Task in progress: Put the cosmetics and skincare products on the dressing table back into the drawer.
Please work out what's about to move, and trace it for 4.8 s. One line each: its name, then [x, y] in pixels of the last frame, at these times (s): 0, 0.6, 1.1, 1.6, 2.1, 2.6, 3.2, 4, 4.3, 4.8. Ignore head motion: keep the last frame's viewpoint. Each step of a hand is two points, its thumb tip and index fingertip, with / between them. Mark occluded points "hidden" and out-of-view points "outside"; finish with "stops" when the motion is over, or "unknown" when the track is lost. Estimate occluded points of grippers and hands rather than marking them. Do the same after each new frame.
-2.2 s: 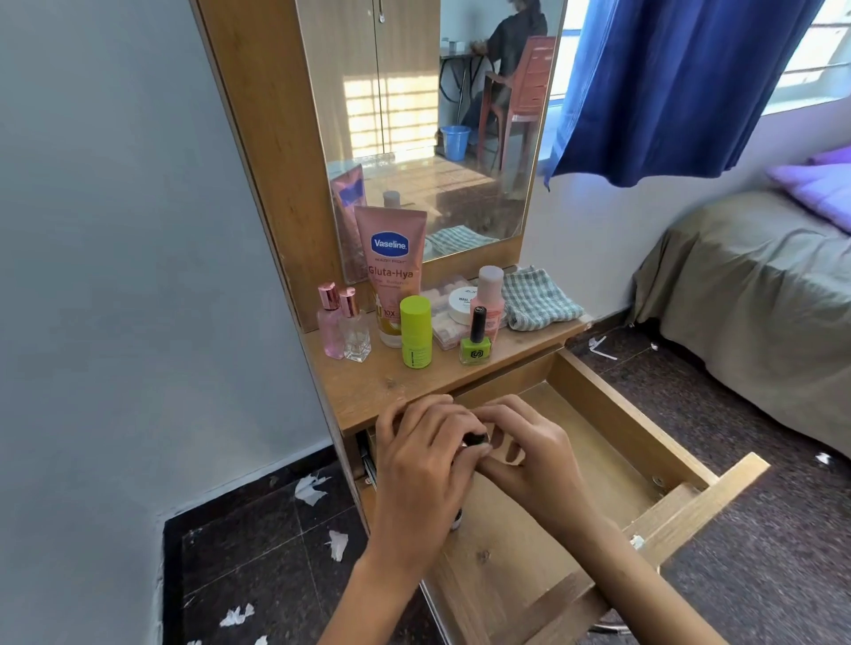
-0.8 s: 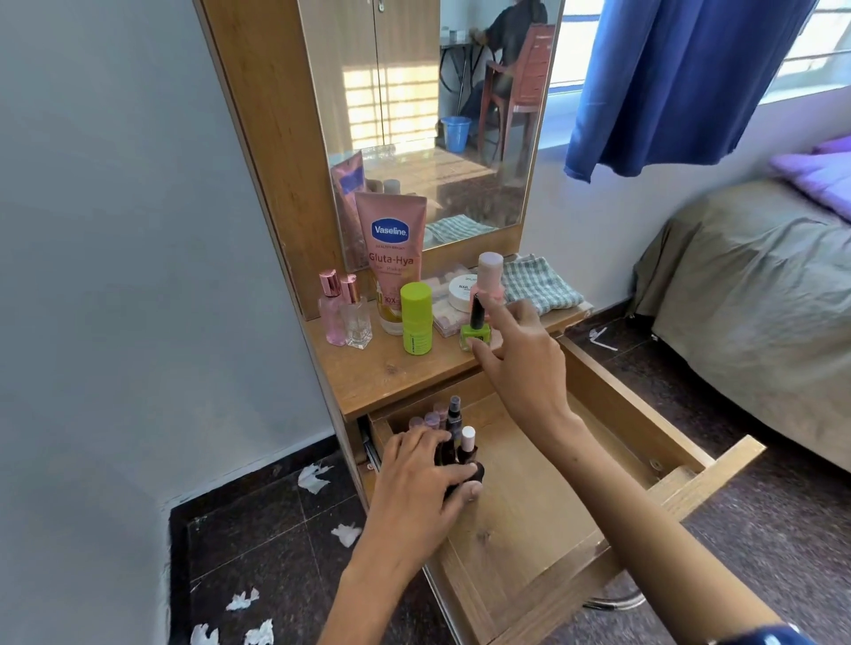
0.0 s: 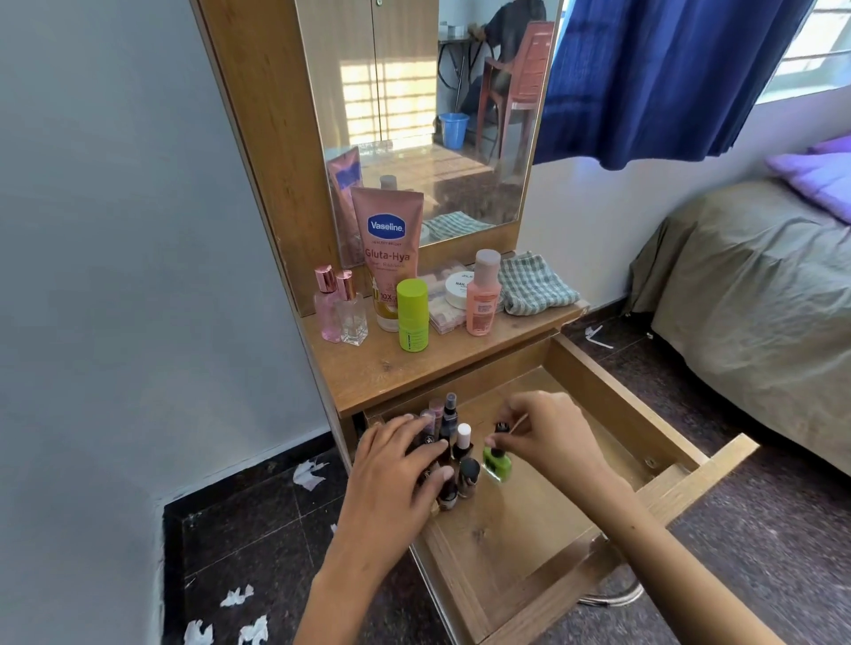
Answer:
green nail polish bottle: [497, 455] [486, 471] stops
pink perfume bottle: [327, 307] [327, 307] [327, 307] [327, 307] [323, 303] [379, 410] [487, 493] [460, 528] [453, 521] [451, 518]
left hand: [450, 463]/[450, 435] [436, 458]/[438, 434] [407, 423]/[406, 396] [321, 312]/[317, 258] [339, 312]/[323, 265] [393, 418]/[379, 361] [479, 483]/[460, 414] [411, 432]/[410, 410] [406, 426]/[406, 408] [361, 335]/[326, 308]
right hand: [484, 441]/[499, 430] [474, 459]/[482, 447] [444, 418]/[448, 407] [407, 409]/[406, 380] [411, 405]/[410, 382] [399, 431]/[403, 363] [490, 498]/[486, 473] [462, 546]/[452, 510] [468, 546]/[454, 512] [434, 412]/[433, 404]

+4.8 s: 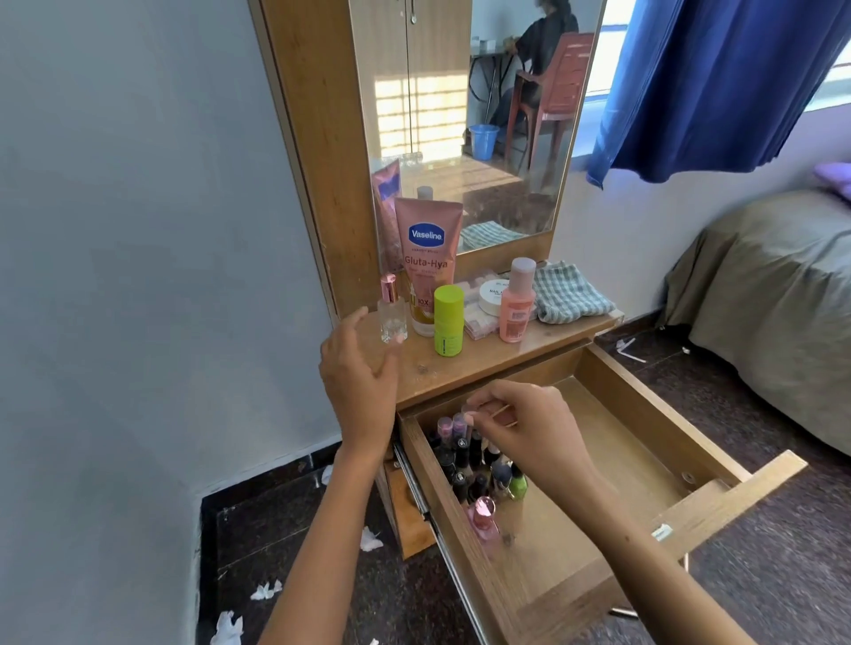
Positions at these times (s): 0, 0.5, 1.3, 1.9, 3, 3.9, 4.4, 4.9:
clear perfume bottle: [392, 313] [396, 323] [536, 499] [507, 515] stops
lime green roll-on bottle: [448, 321] [448, 321] [448, 321] [448, 321] [480, 359] [533, 508] stops
left hand: [400, 338]/[368, 312] [414, 335]/[394, 323] [501, 489]/[495, 475] [500, 484]/[494, 470] [498, 359]/[480, 345] [522, 489]/[519, 485] [508, 431]/[517, 407] [504, 411]/[480, 357]
right hand: [470, 415]/[468, 407] [473, 413]/[472, 409] [534, 527]/[535, 497] [520, 521]/[498, 494] [497, 400]/[510, 349] [530, 531]/[531, 483] [539, 522]/[530, 460] [502, 322]/[541, 308]

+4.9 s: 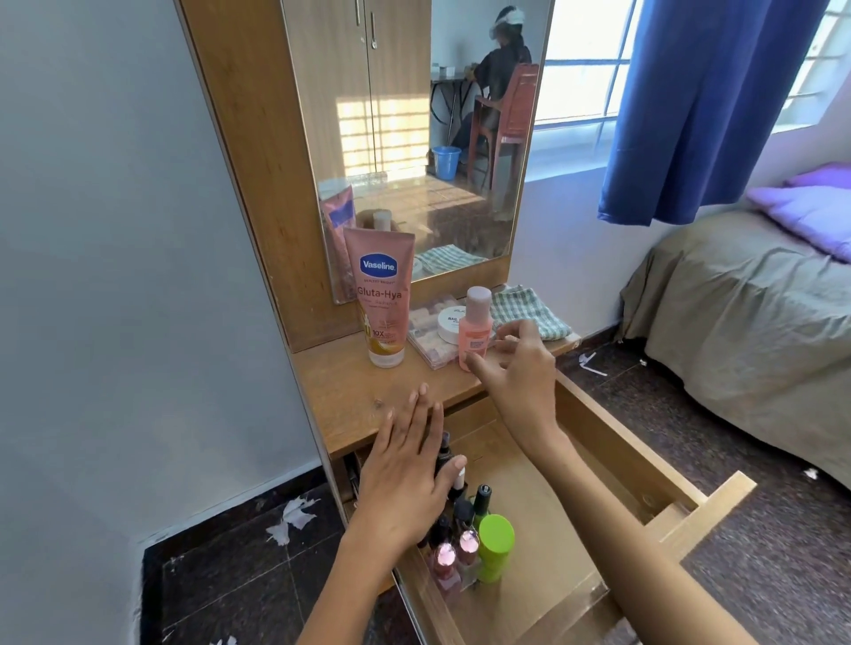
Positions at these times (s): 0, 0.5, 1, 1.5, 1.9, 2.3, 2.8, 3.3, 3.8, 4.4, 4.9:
small pink bottle with pale cap: [475, 330] [477, 356] [502, 464] [491, 474] [498, 473] [493, 474] [486, 481] stops
round white jar: [451, 323] [451, 323] [451, 323] [451, 323] [451, 323] [451, 323] [451, 323] [451, 323] [456, 326] [434, 352] [385, 382]
left hand: [463, 448]/[437, 390] [463, 446]/[438, 389] [451, 446]/[437, 389] [453, 447]/[436, 391] [453, 446]/[437, 391] [452, 446]/[436, 392] [452, 446]/[436, 392] [453, 446]/[437, 390] [433, 443]/[409, 392] [419, 460]/[387, 401] [428, 457]/[387, 403]
right hand: [460, 352]/[498, 336] [459, 371]/[492, 343] [497, 477]/[510, 444] [487, 472]/[504, 458] [493, 470]/[505, 455] [482, 465]/[493, 452] [479, 478]/[491, 458] [483, 470]/[492, 456] [448, 354]/[457, 322] [420, 363]/[442, 349] [378, 390]/[397, 381]

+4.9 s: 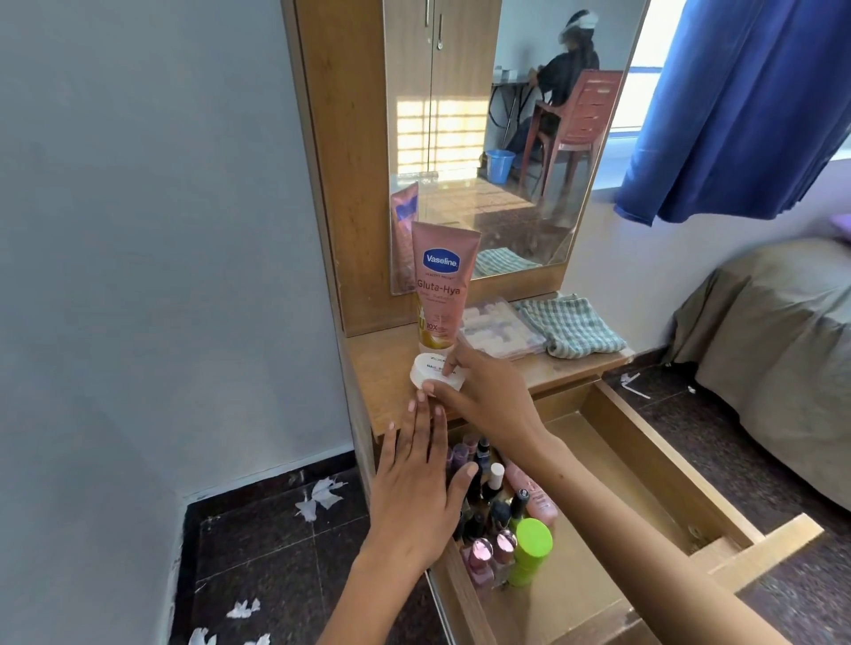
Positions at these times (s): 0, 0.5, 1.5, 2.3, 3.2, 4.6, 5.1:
round white jar: [436, 374] [431, 376] [431, 376] [431, 376] [431, 376] [435, 379] [502, 404]
clear plastic case of press-on nails: [500, 331] [498, 330] [507, 346] [598, 451] [591, 439] [636, 471] [636, 471]
left hand: [472, 452]/[435, 394] [496, 435]/[471, 375] [497, 441]/[459, 375] [494, 441]/[458, 376] [494, 442]/[458, 376] [464, 401]/[430, 367] [524, 420]/[496, 389]
right hand: [427, 381]/[446, 375] [493, 356]/[512, 327] [483, 381]/[518, 350] [578, 487]/[609, 458] [555, 482]/[533, 450] [555, 458]/[539, 450] [535, 443]/[530, 395]

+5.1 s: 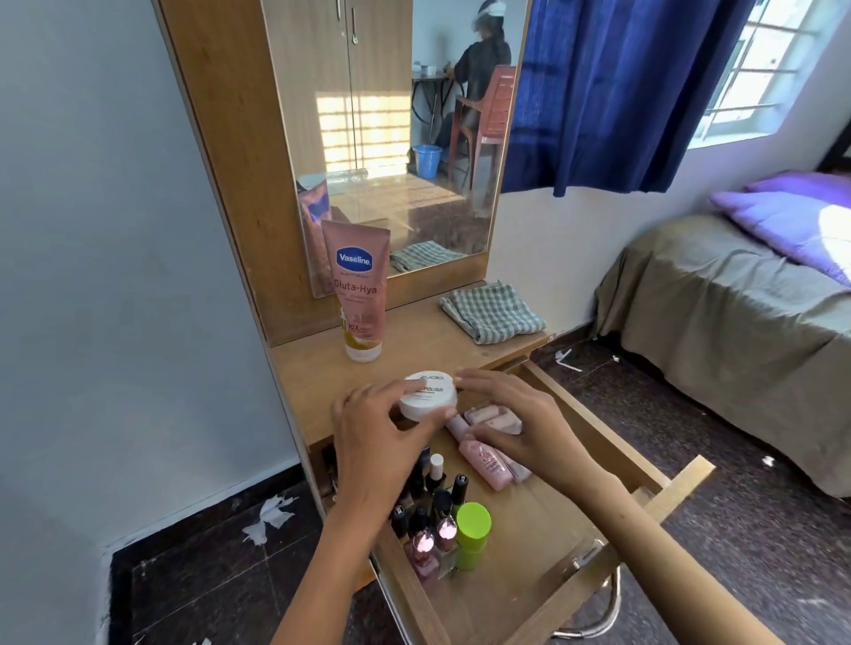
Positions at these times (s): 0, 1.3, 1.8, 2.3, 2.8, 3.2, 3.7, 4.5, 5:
round white jar: [428, 395] hidden [569, 478] stops
pink Vaseline lotion tube: [358, 289] [358, 289] [369, 285] [455, 347] [526, 408] [560, 473] [520, 537] [512, 558] [510, 559]
left hand: [452, 408]/[424, 381] [400, 361]/[361, 312] [396, 325]/[350, 305] [442, 395]/[416, 344] [461, 440]/[447, 386] [474, 521]/[492, 508] stops
right hand: [466, 429]/[457, 382] [438, 379]/[447, 378] [421, 343]/[423, 343] [461, 391]/[438, 336] [550, 433]/[519, 383] [596, 498]/[546, 455] [547, 537]/[508, 503] [530, 556]/[496, 526] [530, 562]/[496, 528]

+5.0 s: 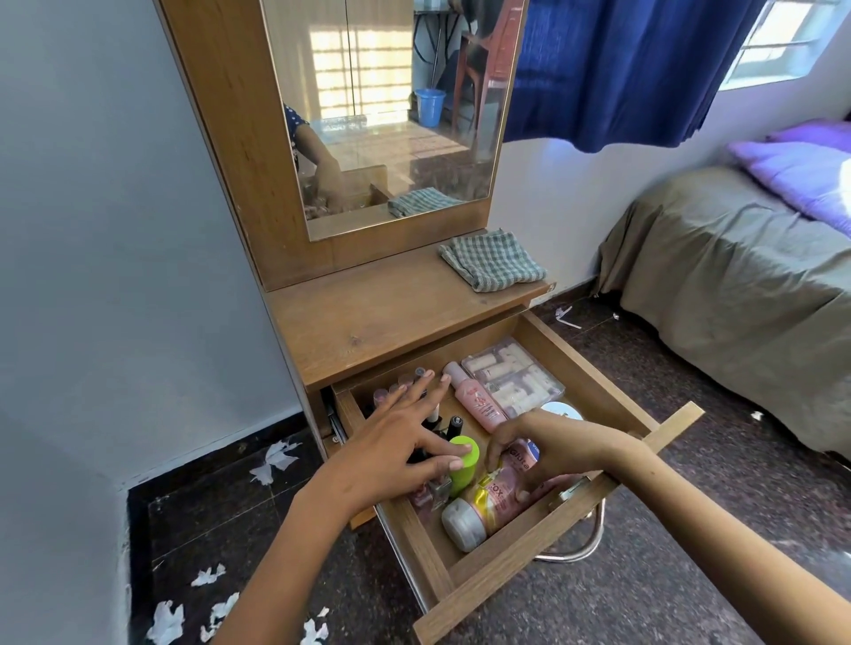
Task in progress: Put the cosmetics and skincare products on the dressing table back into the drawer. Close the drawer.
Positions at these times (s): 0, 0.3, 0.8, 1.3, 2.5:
pink Vaseline lotion tube: [501, 492] [502, 491] [519, 495] [519, 495] hidden
wooden drawer: [504, 448] [504, 448] [504, 448] [503, 451] [436, 362]
left hand: [468, 462]/[480, 446] [469, 458]/[485, 440] [460, 456]/[466, 417] outside/[518, 564] [418, 426]/[393, 372]
right hand: [520, 496]/[489, 466] [521, 486]/[487, 462] [512, 432]/[486, 406] [571, 587]/[583, 523] [420, 402]/[434, 354]

